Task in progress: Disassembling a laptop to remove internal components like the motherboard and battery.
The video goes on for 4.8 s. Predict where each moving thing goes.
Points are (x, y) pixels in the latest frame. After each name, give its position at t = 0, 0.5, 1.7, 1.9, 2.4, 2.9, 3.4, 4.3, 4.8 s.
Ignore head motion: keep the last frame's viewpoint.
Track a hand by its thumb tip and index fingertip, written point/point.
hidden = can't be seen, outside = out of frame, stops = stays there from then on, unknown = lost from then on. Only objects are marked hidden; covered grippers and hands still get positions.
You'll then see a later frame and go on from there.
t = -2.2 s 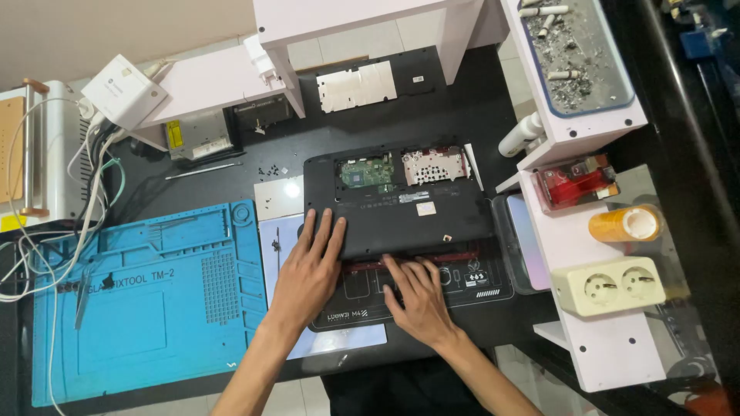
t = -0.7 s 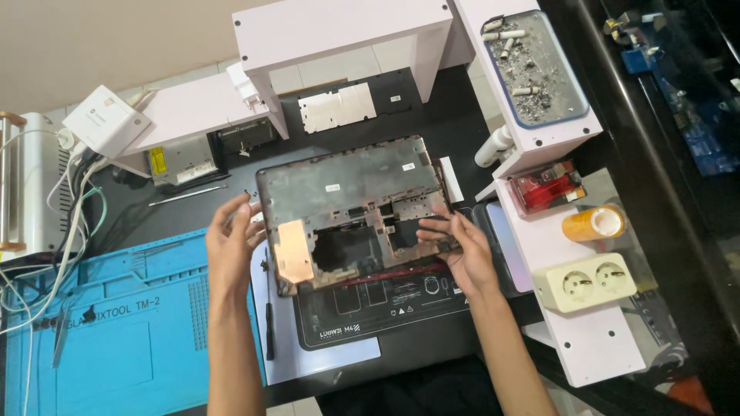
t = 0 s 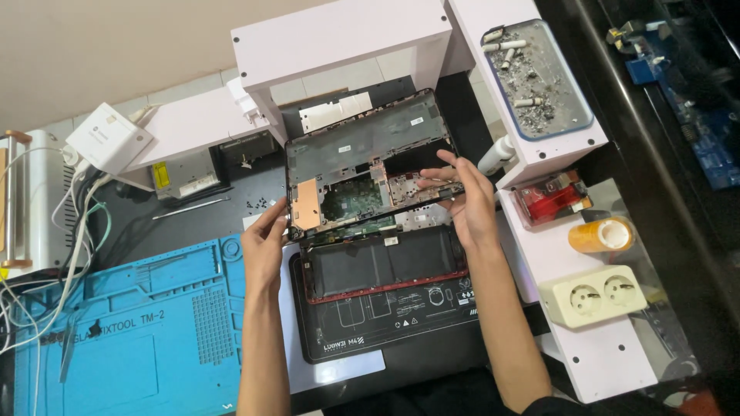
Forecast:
black laptop bottom cover: (370, 165) (364, 123) (354, 101) (356, 102) (354, 101) stops
left hand: (283, 218)/(283, 200) (292, 188)/(284, 164) (303, 162)/(298, 157) (305, 163)/(299, 157) (302, 164)/(298, 156) (291, 219)/(290, 201) (307, 250)/(304, 231) (338, 242)/(335, 232) (339, 242)/(336, 231)
right hand: (462, 161)/(441, 153) (445, 119)/(428, 106) (423, 116)/(420, 111) (428, 112)/(420, 116) (436, 113)/(434, 114) (406, 222)/(407, 202) (375, 251)/(381, 212) (354, 252)/(352, 228) (355, 251)/(352, 231)

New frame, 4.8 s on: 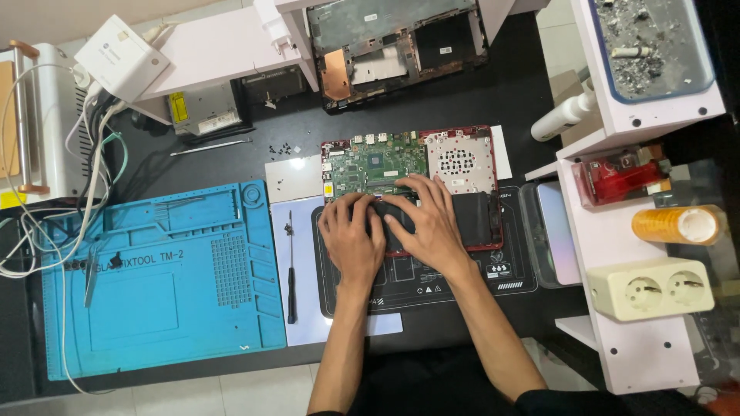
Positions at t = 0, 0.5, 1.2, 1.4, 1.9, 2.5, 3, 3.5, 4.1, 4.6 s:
left hand: (372, 210)/(369, 198) (373, 211)/(371, 199) (364, 213)/(356, 198) (330, 224)/(315, 209) (340, 217)/(332, 200) (341, 215)/(335, 203) (341, 217)/(336, 202) (342, 216)/(337, 204) (341, 216)/(337, 204) (338, 216)/(326, 202)
right hand: (388, 221)/(387, 199) (389, 222)/(388, 199) (389, 223)/(388, 200) (389, 223)/(390, 193) (388, 222)/(388, 196) (349, 219)/(344, 176) (347, 218)/(345, 175) (349, 217)/(347, 170) (348, 217)/(348, 171) (348, 217)/(354, 166)

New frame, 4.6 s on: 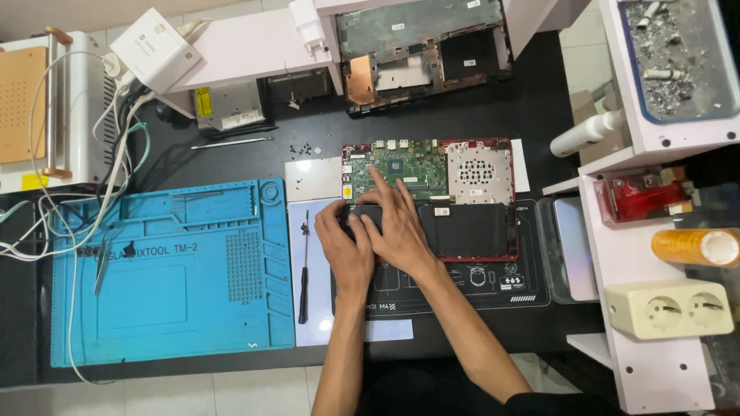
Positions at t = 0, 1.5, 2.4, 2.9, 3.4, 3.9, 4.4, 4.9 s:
left hand: (354, 217)/(343, 202) (354, 217)/(351, 202) (354, 217)/(341, 185) (355, 216)/(340, 188) (355, 216)/(341, 189) (355, 213)/(332, 186) stops

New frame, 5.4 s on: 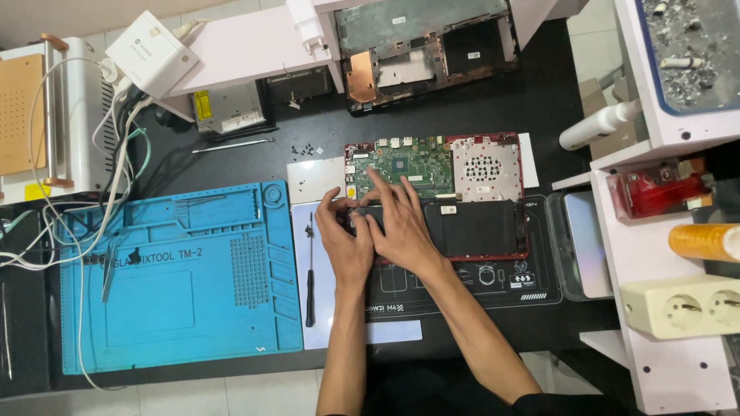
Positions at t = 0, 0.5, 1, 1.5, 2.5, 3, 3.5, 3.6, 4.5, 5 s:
right hand: (368, 217)/(372, 165) (368, 217)/(369, 167) (369, 216)/(371, 166) (369, 218)/(366, 170) (370, 217)/(368, 167) (425, 217)/(440, 177) (451, 214)/(473, 178) (451, 215)/(473, 179) (456, 210)/(481, 175) (450, 217)/(478, 176)

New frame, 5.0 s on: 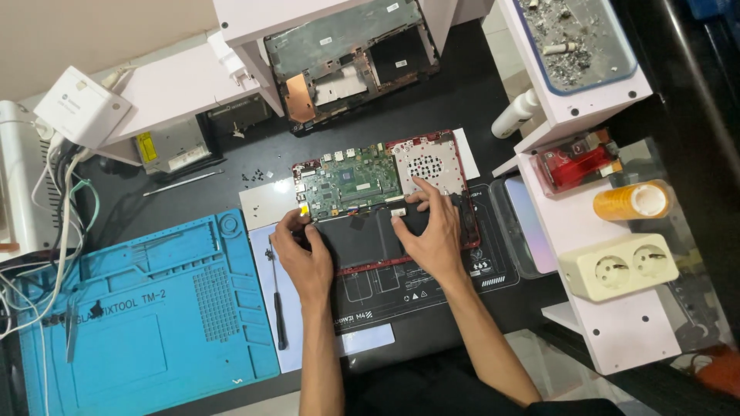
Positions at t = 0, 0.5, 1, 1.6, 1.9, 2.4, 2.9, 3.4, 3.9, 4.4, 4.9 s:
dark-handled screwdriver: (276, 294) (276, 294) (276, 294) (274, 295) (258, 292) (227, 277) (266, 246) (267, 243) (270, 243) (278, 234) (273, 237)
left hand: (310, 228)/(299, 210) (309, 227)/(300, 211) (308, 226)/(301, 210) (284, 307)/(265, 306) (258, 304)/(249, 305) (207, 285)/(210, 282) (255, 247)/(256, 248) (255, 242)/(255, 245) (258, 242)/(258, 245) (282, 236)/(276, 230) (275, 242)/(261, 242)
right hand: (398, 220)/(416, 178) (388, 211)/(414, 172) (390, 213)/(416, 174) (389, 217)/(399, 197) (348, 255)/(348, 241) (334, 274)/(325, 253) stops

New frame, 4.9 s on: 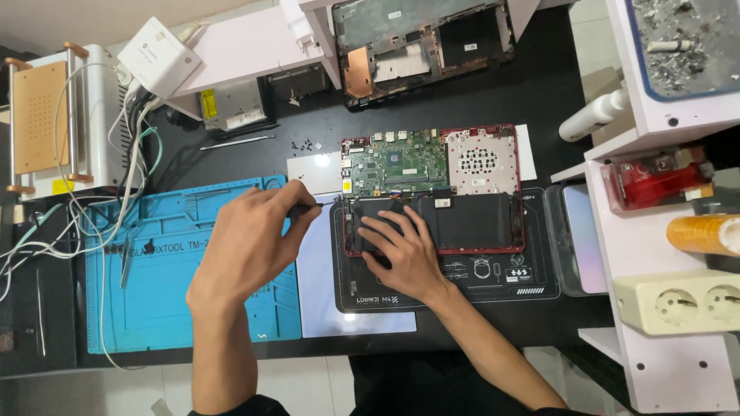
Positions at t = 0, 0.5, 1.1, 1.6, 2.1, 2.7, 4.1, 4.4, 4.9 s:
dark-handled screwdriver: (316, 207) (320, 209) (321, 207) (330, 197) (328, 196) (322, 198) (295, 205) (292, 247) (286, 259)
left hand: (317, 213)/(303, 210) (324, 212)/(312, 208) (318, 210)/(309, 205) (331, 193)/(321, 191) (330, 194)/(323, 173) (316, 201)/(316, 185) (291, 206)/(275, 208) (277, 249)/(269, 246) (271, 265)/(270, 264)
right hand: (367, 255)/(363, 231) (366, 254)/(363, 231) (366, 255)/(362, 232) (366, 254)/(361, 230) (367, 255)/(361, 231) (367, 255)/(362, 231) (369, 256)/(363, 233) (365, 246)/(365, 221) (361, 232)/(362, 224)

